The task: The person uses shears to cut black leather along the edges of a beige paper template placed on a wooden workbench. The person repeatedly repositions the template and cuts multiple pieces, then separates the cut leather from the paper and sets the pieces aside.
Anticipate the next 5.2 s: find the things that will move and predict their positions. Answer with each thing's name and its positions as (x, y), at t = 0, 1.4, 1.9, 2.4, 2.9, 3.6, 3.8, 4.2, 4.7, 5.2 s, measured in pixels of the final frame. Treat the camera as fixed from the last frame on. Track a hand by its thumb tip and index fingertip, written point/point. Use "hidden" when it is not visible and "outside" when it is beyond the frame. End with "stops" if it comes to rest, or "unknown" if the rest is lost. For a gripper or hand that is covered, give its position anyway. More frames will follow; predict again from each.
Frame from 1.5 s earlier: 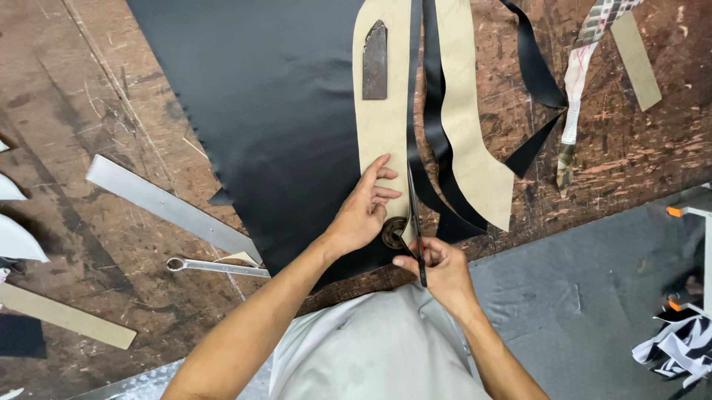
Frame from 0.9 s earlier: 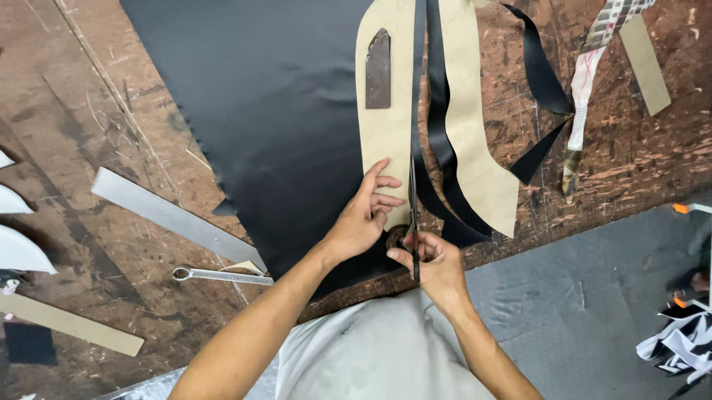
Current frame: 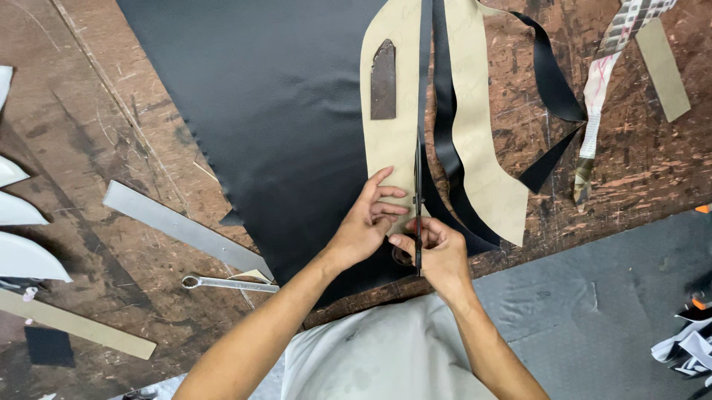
shears with red and black handles: (418, 206) (417, 178) (417, 156) (416, 138) (418, 122) (418, 92) (420, 90) (424, 76) (429, 64) (510, 28)
left hand: (390, 221)/(392, 169) (393, 79)/(408, 43) (391, 78)/(402, 35) (389, 78)/(399, 33) (391, 76)/(399, 28) (391, 74)/(400, 27) (392, 74)/(401, 26) (396, 75)/(403, 26) (398, 74)/(407, 24) (415, 84)/(395, 52)
right hand: (393, 241)/(405, 232) (390, 212)/(402, 203) (388, 191)/(401, 183) (389, 171)/(401, 166) (390, 152)/(402, 148) (391, 127)/(403, 126) (393, 126)/(404, 125) (394, 108)/(407, 108) (402, 101)/(411, 103) (519, 73)/(515, 70)

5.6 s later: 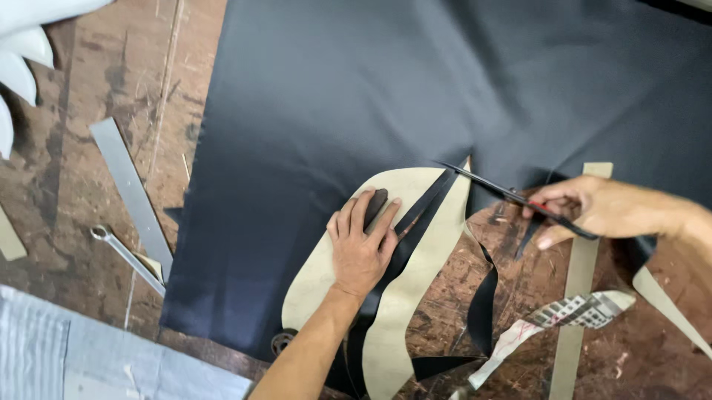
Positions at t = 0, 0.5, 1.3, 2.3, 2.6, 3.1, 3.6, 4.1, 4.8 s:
shears with red and black handles: (517, 198) (525, 188) (532, 182) (513, 162) (514, 154) (543, 249) (379, 392) (415, 397) (357, 385)
round metal bearing weight: (283, 342) (283, 342) (283, 342) (283, 342) (283, 342) (283, 342) (295, 340) (303, 332) (300, 320)
left hand: (390, 224)/(397, 200) (399, 228)/(404, 203) (403, 226)/(409, 201) (407, 224)/(409, 197) (406, 225)/(407, 198) (414, 234)/(407, 203) (311, 354)/(304, 321) (309, 349)/(301, 321) (277, 354)/(293, 344)
right hand: (537, 246)/(533, 219) (564, 230)/(545, 206) (572, 225)/(554, 196) (555, 196)/(538, 168) (561, 191)/(549, 160) (552, 320)/(553, 291) outside outside outside

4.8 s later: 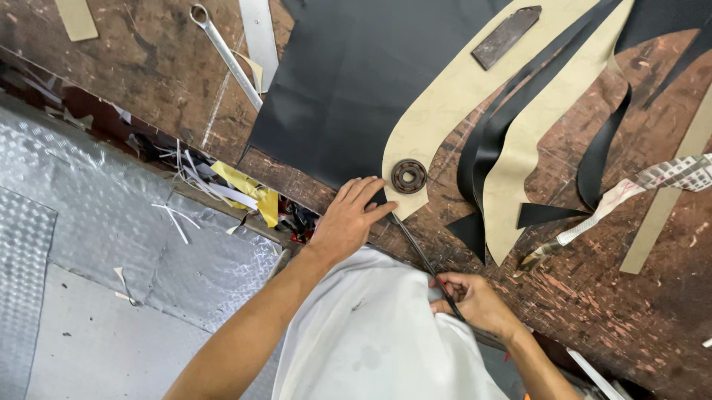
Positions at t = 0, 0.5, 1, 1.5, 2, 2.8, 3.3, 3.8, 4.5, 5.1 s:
shears with red and black handles: (428, 267) (421, 267) (415, 260) (410, 261) (402, 257) (392, 287) (380, 282) (372, 280) (358, 279) (376, 203)
left hand: (370, 213)/(391, 203) (367, 209)/(389, 200) (360, 213)/(387, 196) (354, 210)/(386, 188) (358, 197)/(391, 163) (415, 207)/(425, 181) (411, 211)/(420, 185) stops
right hand: (430, 311)/(430, 288) (420, 309)/(423, 288) (411, 305)/(416, 288) (399, 302)/(407, 287) (384, 297)/(395, 285) (370, 279)/(382, 272) (365, 270)/(376, 269) (353, 267)/(365, 262) (351, 262)/(360, 260) (350, 241)/(366, 232)

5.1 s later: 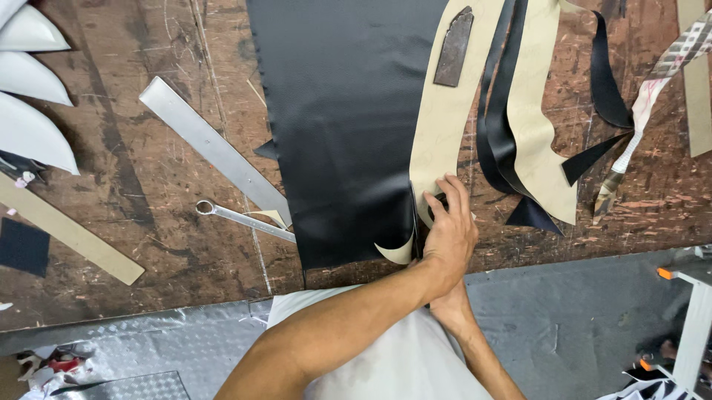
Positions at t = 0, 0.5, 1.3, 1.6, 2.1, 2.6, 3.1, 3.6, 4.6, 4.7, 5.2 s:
shears with red and black handles: (415, 228) (409, 227) (412, 180) (412, 164) (413, 126) (413, 86) (415, 63) (414, 33) (408, 20) (404, 24) outside
left hand: (452, 230)/(449, 203) (455, 233)/(452, 211) (455, 227)/(451, 201) (477, 217)/(457, 194) (480, 177)/(474, 131) (482, 69)/(473, 21) (485, 66)/(482, 24) (484, 59)/(477, 14) (487, 57)/(480, 9) (489, 56)/(482, 6) (490, 51)/(483, 5)
right hand: (416, 276)/(423, 257) (390, 266)/(402, 256) (383, 227)/(395, 222) (385, 218)/(397, 211) (392, 190)/(400, 185) (400, 175)/(406, 164) (392, 155)/(405, 157) (384, 121)/(405, 133) (381, 103)/(385, 112) (378, 99)/(381, 108) (369, 71)/(369, 83)

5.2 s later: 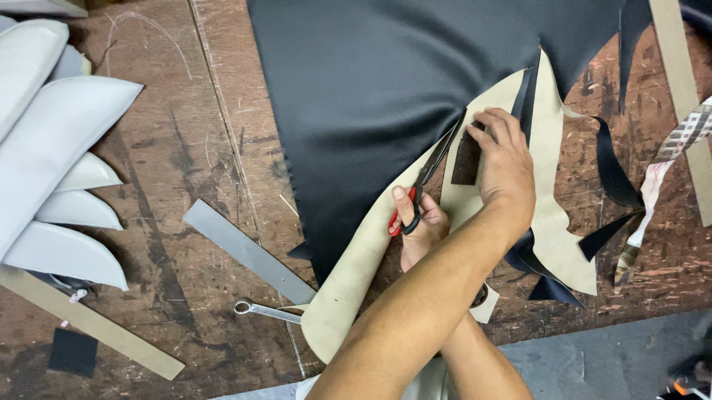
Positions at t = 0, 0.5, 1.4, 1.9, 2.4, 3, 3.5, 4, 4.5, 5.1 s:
shears with red and black handles: (423, 178) (419, 168) (437, 322) (582, 344) (699, 306) outside outside stops
round metal bearing weight: (479, 296) (479, 296) (479, 296) (479, 296) (461, 297) (508, 306) stops
curved beige template piece: (459, 200) (459, 200) (459, 200) (459, 200) (459, 200) (415, 214) (409, 219) outside (415, 260) (430, 252)
large black leather sheet: (367, 94) (367, 94) (367, 94) (410, 14) outside stops
white chalk stick: hidden hidden hidden outside outside outside outside outside (631, 354) (518, 390)
left hand: (507, 161)/(497, 121) (511, 160)/(500, 120) (484, 159)/(496, 127) (425, 217)/(430, 185) (477, 311)/(471, 287) (445, 296)/(399, 300) (435, 295)/(416, 292) outside (422, 276)/(430, 268) (438, 342)/(439, 330)
right hand: (397, 190)/(396, 196) (396, 175)/(394, 185) (409, 328)/(419, 321) (533, 333)/(548, 328) (637, 295)/(656, 279) outside outside outside (599, 315)/(601, 306) (503, 341)/(500, 327)

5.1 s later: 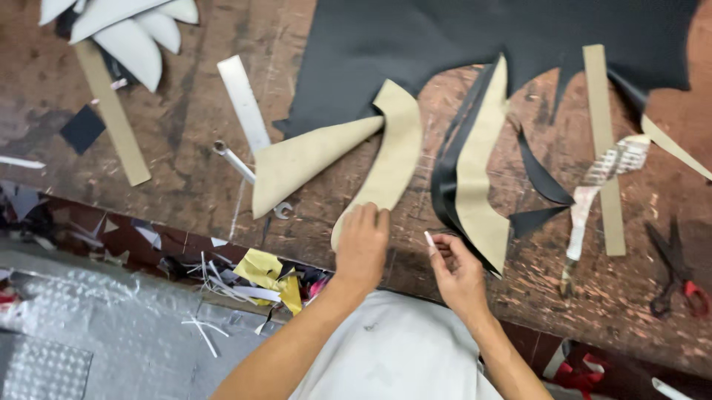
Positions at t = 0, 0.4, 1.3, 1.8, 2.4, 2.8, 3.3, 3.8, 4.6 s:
curved beige template piece: (392, 164) (393, 155) (357, 171) (354, 174) (355, 180) (354, 181) (351, 175) (361, 172) (361, 172)
curved beige-backed black leather piece: (474, 172) (474, 172) (474, 172) (474, 172) (474, 172) (474, 172) (474, 172) (469, 160) (539, 192)
white chalk stick: (429, 240) (388, 230) (343, 229) (351, 226) (359, 212) (363, 213) (390, 172) (485, 165) (592, 189)
long black leather offcut strip: (437, 172) (437, 172) (437, 172) (437, 172) (437, 172) (437, 172) (437, 172) (436, 178) (451, 160)
left hand: (375, 239)/(380, 219) (357, 225)/(352, 224) (355, 250)/(364, 209) (354, 246)/(365, 202) (349, 242)/(365, 198) (345, 245)/(366, 198) (341, 242)/(361, 199) (463, 213)/(442, 217) (417, 183)/(423, 166)
right hand: (431, 250)/(431, 240) (395, 240)/(396, 234) (367, 239)/(359, 230) (370, 234)/(367, 226) (373, 223)/(369, 216) (380, 218)/(377, 212) (402, 185)/(398, 178) (475, 192)/(480, 173) (570, 196)/(579, 180)

